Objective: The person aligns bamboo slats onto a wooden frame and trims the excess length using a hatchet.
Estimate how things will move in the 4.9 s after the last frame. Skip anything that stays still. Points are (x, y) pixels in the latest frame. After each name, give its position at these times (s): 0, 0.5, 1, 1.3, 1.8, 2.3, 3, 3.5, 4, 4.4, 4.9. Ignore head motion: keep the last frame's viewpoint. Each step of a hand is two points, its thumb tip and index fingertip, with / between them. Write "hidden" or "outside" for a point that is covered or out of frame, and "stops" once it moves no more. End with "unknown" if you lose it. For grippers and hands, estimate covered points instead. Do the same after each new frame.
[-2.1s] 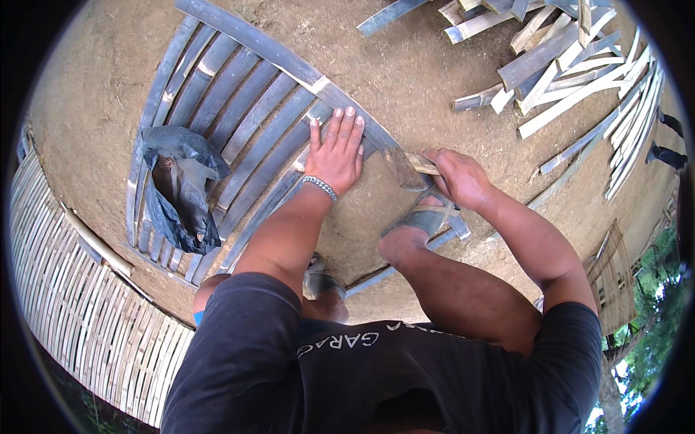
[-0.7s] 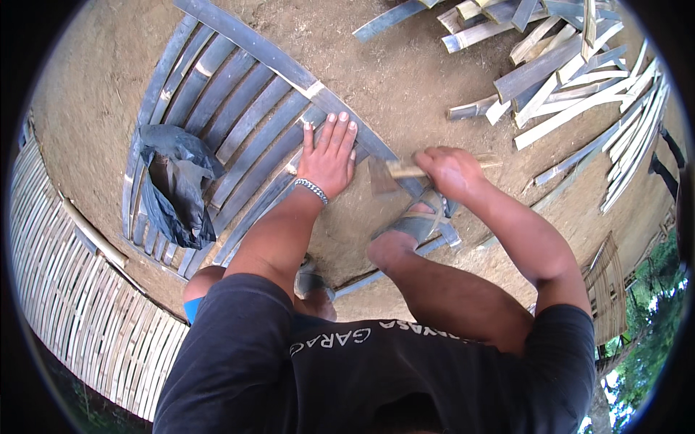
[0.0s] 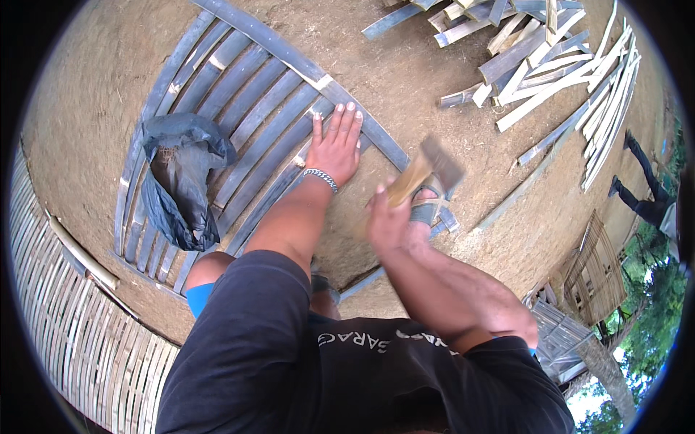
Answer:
hatchet with wooden handle: (413, 178) (378, 179) (382, 189) (379, 191) (391, 204) (380, 193) (384, 201) (375, 168) (369, 173) (385, 178) (415, 179)
right hand: (377, 187)/(383, 180) (349, 195)/(357, 189) (355, 187)/(362, 182) (360, 192)/(364, 191) (356, 192)/(359, 192) (355, 198)/(359, 198) (356, 190)/(359, 190) (351, 183)/(354, 187) (350, 182)/(354, 184) (358, 184)/(359, 187) (441, 183)/(438, 172)

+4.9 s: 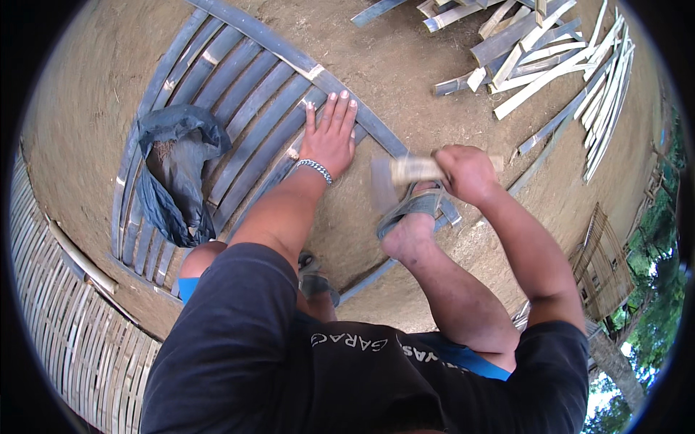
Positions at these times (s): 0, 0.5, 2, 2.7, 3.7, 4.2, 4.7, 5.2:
hatchet with wooden handle: (416, 170) (410, 146) (380, 160) (381, 163) (384, 165) (455, 190) (505, 215) (511, 170)
right hand: (442, 174)/(439, 162) (436, 148)/(431, 142) (365, 178)/(375, 175) (367, 181)/(373, 179) (366, 177)/(369, 175) (422, 175)/(424, 178) (497, 227)/(507, 212) (498, 173)/(507, 148)

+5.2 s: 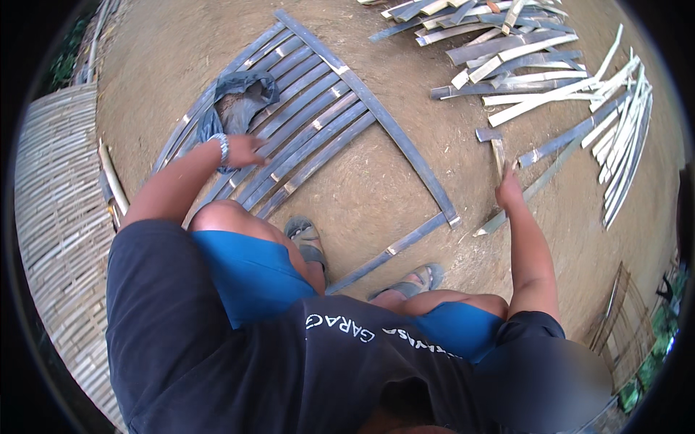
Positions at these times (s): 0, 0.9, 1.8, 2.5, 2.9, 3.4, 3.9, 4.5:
hatchet with wooden handle: (498, 156) (493, 170) (491, 160) stops
slatted bamboo frame: (280, 135) (280, 135) (253, 177) (253, 178) (253, 177) (245, 174) (244, 182) (265, 163)
left hand: (265, 166)/(264, 141) (284, 292)/(274, 276) (313, 301)/(309, 307) (299, 295)/(299, 303) (300, 296)/(298, 305) (310, 305)/(276, 285) (276, 314)/(260, 322) (273, 297)/(257, 302)
right hand: (500, 186)/(508, 162) (473, 138)/(472, 116) (437, 173)/(444, 151) (434, 169)/(444, 151) (436, 169)/(443, 152) (435, 176)/(446, 158) stops

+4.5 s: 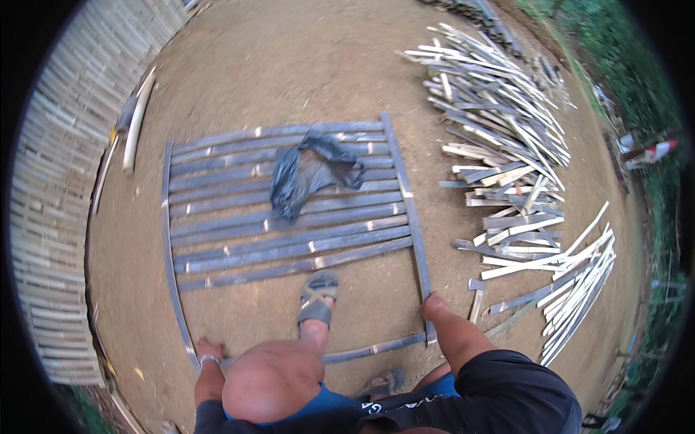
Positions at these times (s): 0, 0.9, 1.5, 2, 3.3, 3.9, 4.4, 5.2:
left hand: (220, 345)/(198, 340) (219, 335)/(202, 326) (208, 339)/(188, 330) (219, 351)/(202, 343) (221, 333)/(209, 327) (213, 329)/(208, 327) (217, 334)/(211, 333) (258, 374)/(246, 371)

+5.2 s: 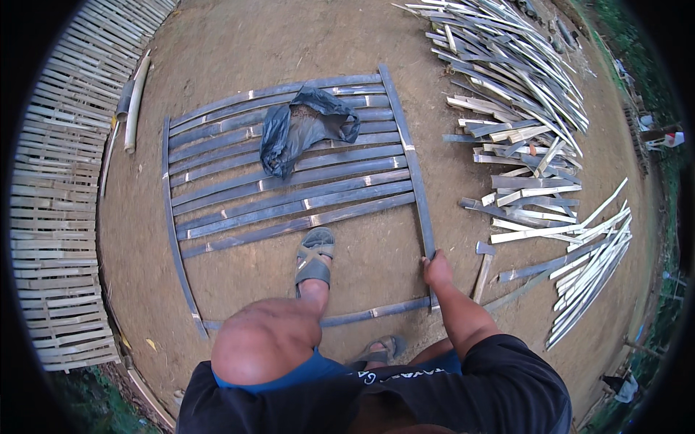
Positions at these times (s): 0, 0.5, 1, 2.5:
left hand: (267, 337)/(256, 334) (275, 339)/(259, 334) (285, 343)/(265, 338) (209, 320)/(190, 315)
right hand: (424, 258)/(436, 257) (426, 257)/(437, 256) (426, 248)/(439, 244) (433, 262)/(447, 238)

